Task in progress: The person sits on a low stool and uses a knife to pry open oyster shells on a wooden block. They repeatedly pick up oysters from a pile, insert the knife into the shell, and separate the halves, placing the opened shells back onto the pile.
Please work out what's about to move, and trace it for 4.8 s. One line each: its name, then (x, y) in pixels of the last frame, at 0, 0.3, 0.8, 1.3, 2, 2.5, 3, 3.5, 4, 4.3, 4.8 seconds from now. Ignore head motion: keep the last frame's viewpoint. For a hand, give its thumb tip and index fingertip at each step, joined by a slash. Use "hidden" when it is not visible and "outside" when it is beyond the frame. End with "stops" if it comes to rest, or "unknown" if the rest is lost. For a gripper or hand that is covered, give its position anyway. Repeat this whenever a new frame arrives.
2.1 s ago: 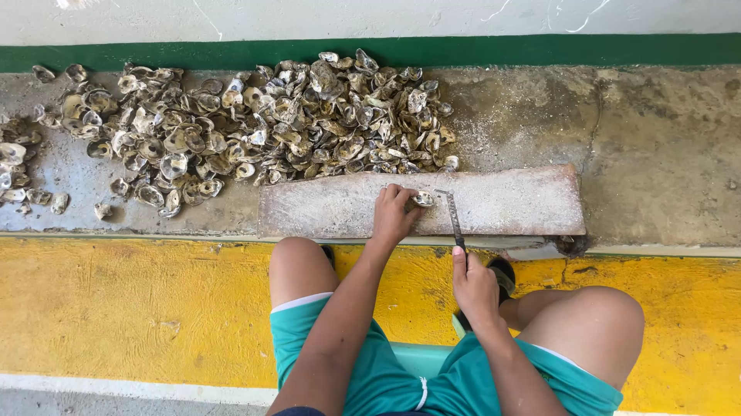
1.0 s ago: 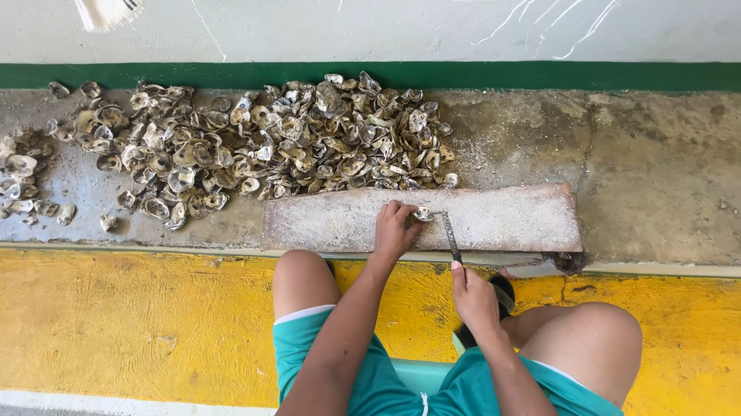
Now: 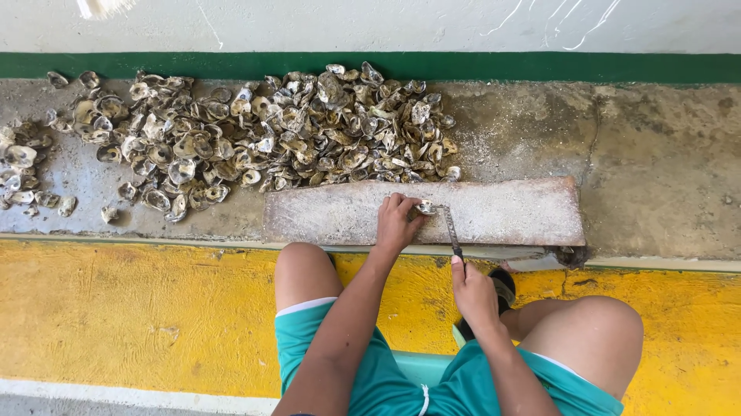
black-handled metal pick tool: (455, 243) (456, 243) (461, 241) (468, 237) (466, 238) (471, 237) (459, 240) (460, 241) (469, 236) (467, 238) (458, 242)

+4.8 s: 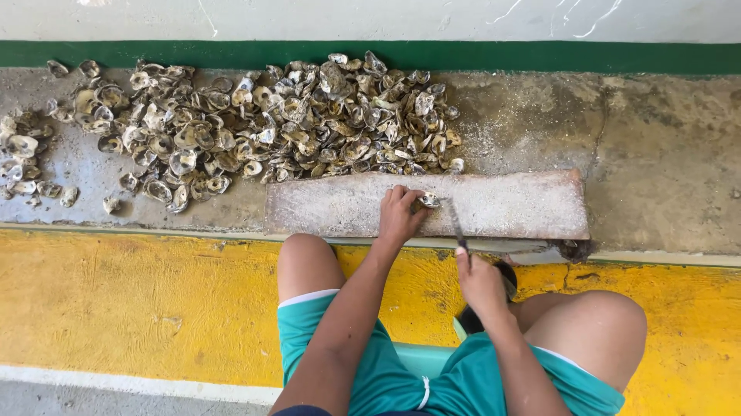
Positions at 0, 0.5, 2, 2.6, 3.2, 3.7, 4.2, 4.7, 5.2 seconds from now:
black-handled metal pick tool: (460, 236) (486, 233) (460, 236) (460, 235) (461, 235) (475, 232) (467, 232) (457, 237) (469, 234)
right hand: (460, 251)/(466, 274) (483, 240)/(475, 264) (459, 250)/(466, 272) (459, 251)/(467, 271) (459, 250)/(467, 273) (470, 246)/(472, 268) (465, 248)/(470, 268) (457, 252)/(464, 271) (466, 249)/(469, 269)

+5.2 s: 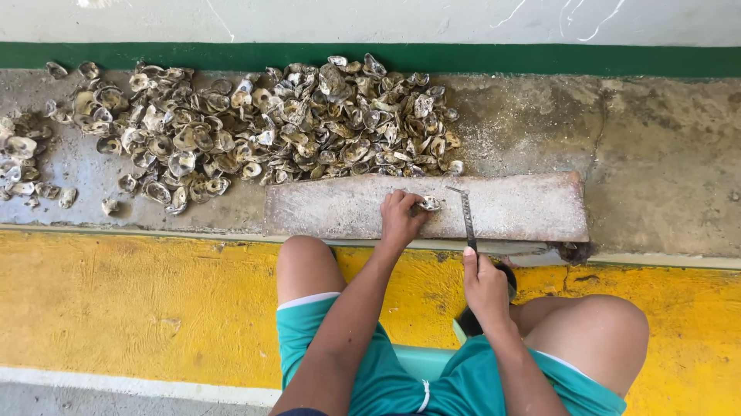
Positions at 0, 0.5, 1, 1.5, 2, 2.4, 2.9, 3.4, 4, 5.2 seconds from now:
small oyster shell: (431, 203) (430, 204) (429, 205) (445, 202) (445, 197) (422, 198) (424, 198) (440, 194) (433, 202) (436, 202)
black-handled metal pick tool: (470, 235) (466, 235) (460, 239) (487, 242) (480, 241) (477, 242) (476, 242) (486, 237) (464, 236) (475, 235)
left hand: (429, 214)/(421, 201) (429, 215)/(421, 201) (429, 218)/(422, 204) (440, 212)/(437, 198) (446, 210)/(435, 195) (409, 204)/(432, 206) (407, 201)/(440, 206) (442, 208)/(434, 193) (429, 213)/(425, 197) (433, 214)/(427, 199)
right hand: (468, 250)/(470, 270) (465, 250)/(472, 274) (460, 255)/(470, 277) (489, 240)/(478, 261) (479, 241)/(474, 260) (475, 243)/(471, 263) (473, 245)/(470, 264) (488, 240)/(475, 263) (463, 251)/(471, 275) (474, 250)/(476, 270)

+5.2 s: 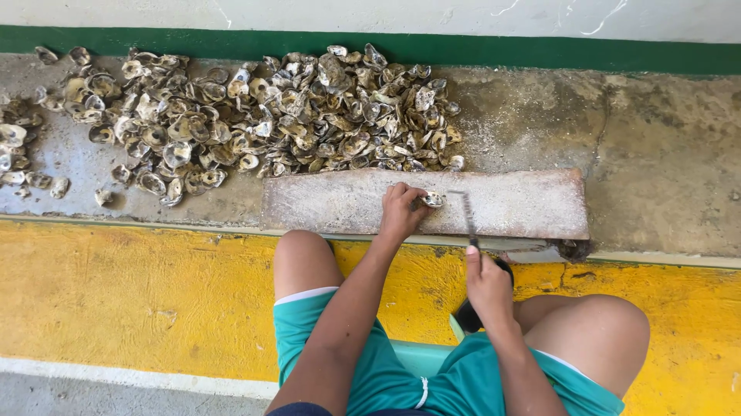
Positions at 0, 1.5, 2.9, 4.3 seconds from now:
small oyster shell: (433, 199) (432, 203) (453, 195) (441, 198)
black-handled metal pick tool: (472, 233) (475, 238) (497, 248) (484, 246)
left hand: (430, 211)/(425, 196) (428, 215)/(424, 198) (449, 207)/(445, 192) (424, 207)/(453, 203)
right hand: (472, 249)/(473, 269) (470, 252)/(470, 266) (499, 241)/(488, 261) (482, 241)/(476, 259)

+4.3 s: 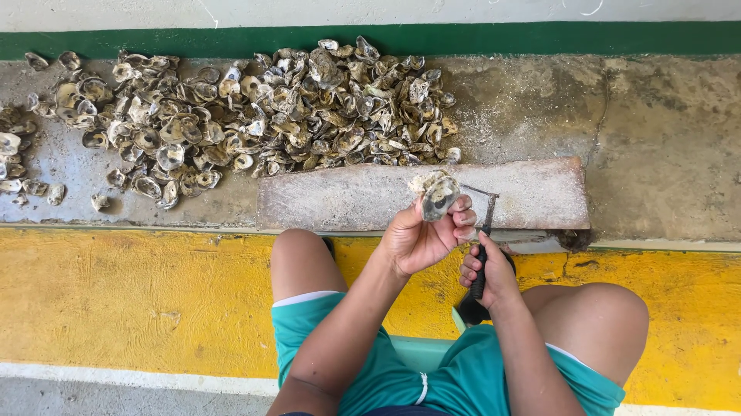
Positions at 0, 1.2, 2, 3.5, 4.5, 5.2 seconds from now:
small oyster shell: (435, 193) (436, 223) (422, 184) (426, 184) (408, 190) (406, 193)
black-handled metal pick tool: (485, 238) (485, 238) (469, 224) (480, 227) (466, 224) (444, 230)
left hand: (417, 204)/(448, 197) (417, 234)/(440, 213) (418, 195)/(414, 183) (422, 196)/(415, 187) (406, 204)/(399, 200) (403, 206)/(397, 200)
right hand: (483, 234)/(477, 251) (483, 234)/(477, 253) (467, 240)/(464, 266) (481, 232)/(474, 258) (465, 239)/(460, 266) (443, 245)/(450, 268)

